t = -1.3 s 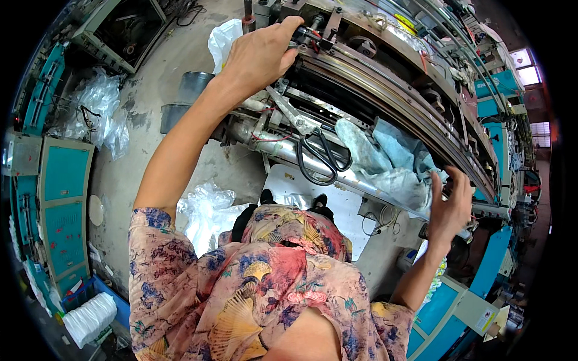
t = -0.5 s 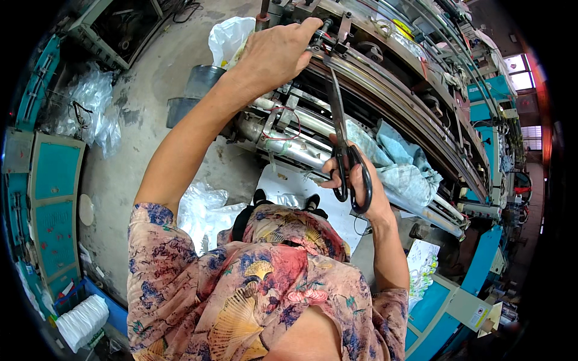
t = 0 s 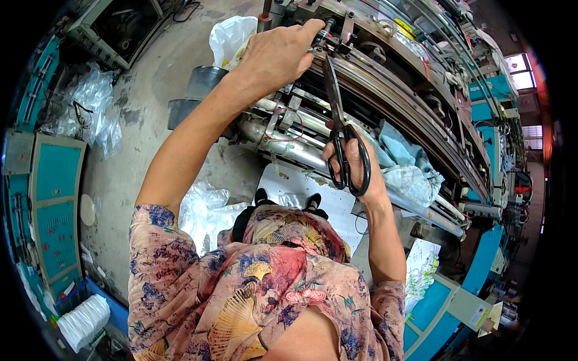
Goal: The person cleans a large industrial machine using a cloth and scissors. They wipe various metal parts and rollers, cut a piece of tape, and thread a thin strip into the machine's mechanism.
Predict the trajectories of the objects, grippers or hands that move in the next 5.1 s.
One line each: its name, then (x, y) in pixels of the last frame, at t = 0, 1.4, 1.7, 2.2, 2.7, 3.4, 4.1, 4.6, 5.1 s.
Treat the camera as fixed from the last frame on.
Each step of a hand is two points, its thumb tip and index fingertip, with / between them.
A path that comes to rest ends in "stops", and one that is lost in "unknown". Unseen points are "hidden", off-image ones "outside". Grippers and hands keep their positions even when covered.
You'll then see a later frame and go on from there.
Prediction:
large black-handled scissors: (340, 131) (309, 142) (301, 145) (293, 140) (290, 139) (289, 137) (301, 142) (307, 156) (308, 155)
light blue cloth rag: (403, 166) (403, 166) (435, 193) (484, 193) (459, 197) (450, 191) (391, 140) (331, 95) (357, 113)
left hand: (309, 53)/(321, 23) (300, 122)/(317, 99) (294, 121)/(312, 102) (288, 115)/(300, 100) (289, 112)/(301, 95) (288, 112)/(299, 93) (297, 115)/(313, 97) (304, 121)/(319, 100) (306, 123)/(322, 102)
right hand: (348, 136)/(329, 127) (407, 184)/(426, 170) (450, 201)/(453, 195) (452, 173)/(462, 166) (458, 172)/(462, 161) (452, 161)/(457, 158) (398, 103)/(397, 99) (343, 64)/(339, 58) (373, 89)/(373, 85)

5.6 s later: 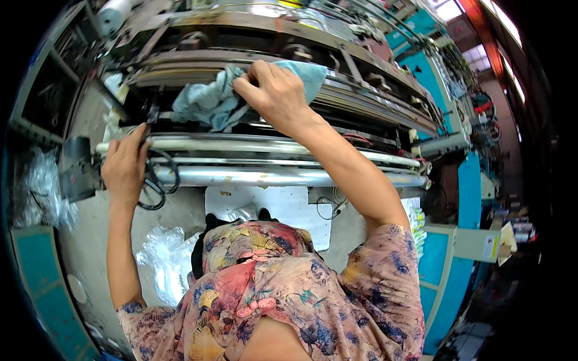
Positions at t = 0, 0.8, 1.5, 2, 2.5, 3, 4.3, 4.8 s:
large black-handled scissors: (154, 171) (133, 171) (133, 174) (138, 177) (152, 169) (157, 170) (141, 184) (152, 172)
light blue cloth rag: (226, 97) (389, 136) (400, 140) (391, 137) (280, 111) (150, 103) (410, 149) (363, 143)
small roll of brown tape: (130, 137) (121, 140) (122, 138) (125, 142) (142, 134) (140, 134) hidden (142, 133)
left hand: (143, 143)/(143, 122) (119, 148)/(116, 126) (120, 147)/(118, 123) (124, 148)/(122, 125) (142, 145)/(142, 119) (150, 149)/(149, 124) (136, 144)/(131, 125) (149, 141)/(143, 116)
right hand: (249, 88)/(247, 87) (424, 136)/(425, 135) (420, 141)/(424, 138) (409, 138)/(413, 137) (300, 104)/(304, 106) (158, 95)/(157, 95) (442, 157)/(445, 154) (364, 171)/(366, 165)

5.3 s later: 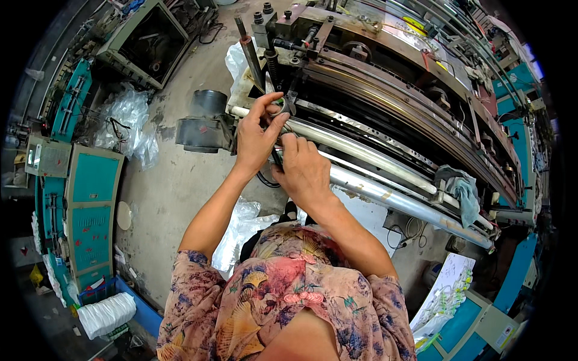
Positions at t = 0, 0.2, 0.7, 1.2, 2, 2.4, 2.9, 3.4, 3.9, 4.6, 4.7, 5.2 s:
large black-handled scissors: (274, 158) (301, 153) (371, 185) (363, 196) (368, 201) (366, 202) (343, 183) (323, 145) (173, 74) hidden hidden hidden
small roll of brown tape: (277, 106) (264, 124) (267, 133) (292, 150) (303, 173) (296, 176) (225, 202) (155, 161) (149, 84) (164, 24) (168, 17) outside
left hand: (285, 118)/(280, 96) (275, 126)/(269, 102) (270, 137)/(278, 113) (298, 151)/(306, 124) (334, 191)/(327, 150) (329, 194)/(323, 154) (242, 211)/(234, 181) (156, 172)/(152, 151) (146, 93)/(152, 73) (161, 31)/(169, 19) (163, 25)/(171, 14) outside
right hand: (277, 166)/(288, 144) (310, 175)/(320, 142) (387, 211)/(349, 193) (394, 244)/(350, 202) (389, 249)/(359, 204) (376, 249)/(355, 208) (345, 228)/(340, 169) (347, 175)/(334, 136) (123, 146)/(129, 145) (165, 25)/(169, 20) (169, 18)/(172, 14) outside

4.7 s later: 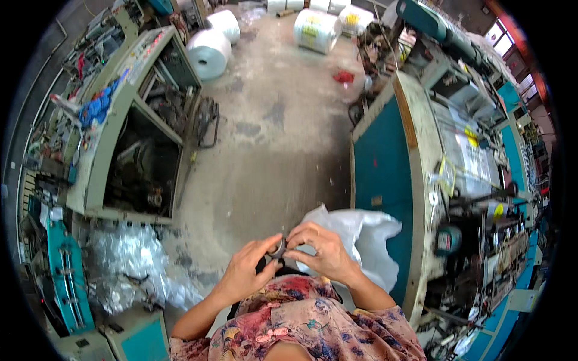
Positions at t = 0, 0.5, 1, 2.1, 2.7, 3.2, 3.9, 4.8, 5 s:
small roll of brown tape: (277, 247) (258, 57) outside outside (417, 1) (442, 12) (460, 30) (458, 36) (458, 37)
left hand: (274, 264)/(280, 235) (254, 63)/(261, 53) (279, 2)/outside outside (415, 1)/(416, 0) (441, 12)/(443, 12) (458, 30)/(460, 30) (457, 35)/(458, 36) (457, 36)/(458, 37)
right hand: (288, 255)/(293, 245) (270, 58)/(271, 54) outside outside outside (430, 6)/(430, 7) (444, 18)/(443, 20) (440, 23)/(440, 24) (440, 23)/(439, 24)

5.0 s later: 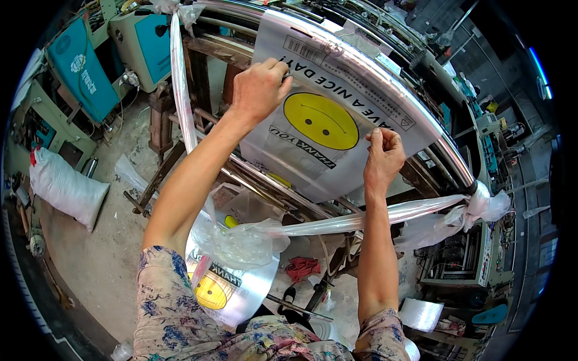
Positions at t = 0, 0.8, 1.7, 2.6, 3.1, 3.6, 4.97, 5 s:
small roll of brown tape: (284, 75) (285, 76) (258, 127) (428, 290) (375, 310) (416, 286) (450, 109) (450, 105)
left hand: (289, 78)/(284, 73) (289, 76)/(285, 71) (258, 141)/(262, 129) (421, 296)/(428, 295) (376, 311)/(376, 308) (417, 287)/(416, 284) (450, 110)/(450, 109) (450, 107)/(450, 106)
right hand: (377, 130)/(375, 132) (375, 132)/(372, 134) (390, 212)/(391, 212) (432, 319)/(433, 319) (401, 315)/(400, 315) (429, 295)/(428, 296) (462, 115)/(462, 115) (461, 112)/(462, 112)

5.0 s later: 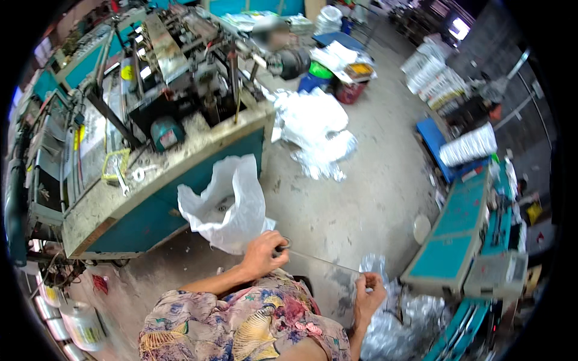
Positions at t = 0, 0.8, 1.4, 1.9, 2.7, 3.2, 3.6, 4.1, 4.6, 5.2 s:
large black-handled scissors: hidden (241, 40) (241, 40) (241, 40) (241, 40) (233, 17) (258, 34) (260, 37) (258, 37) (259, 32)
small roll of brown tape: (283, 245) (312, 121) (284, 68) (251, 47) (248, 45) (249, 47) (252, 47) (253, 47) (253, 46) (264, 47)
left hand: (284, 250)/(281, 246) (315, 120)/(312, 121) (285, 67)/(283, 68) (251, 45)/(251, 47) (249, 43)/(248, 45) (249, 45)/(248, 46) (250, 45)/(249, 47) (251, 45)/(251, 47) (250, 44)/(250, 46) (266, 45)/(264, 44)
right hand: (360, 278)/(362, 279) (339, 77)/(340, 75) (269, 27)/(269, 26) (222, 22)/(221, 21) (228, 29)/(223, 27) (243, 19)/(231, 15) (269, 30)/(255, 33) (270, 34)/(257, 36) (269, 34)/(256, 36) (268, 31)/(255, 32)

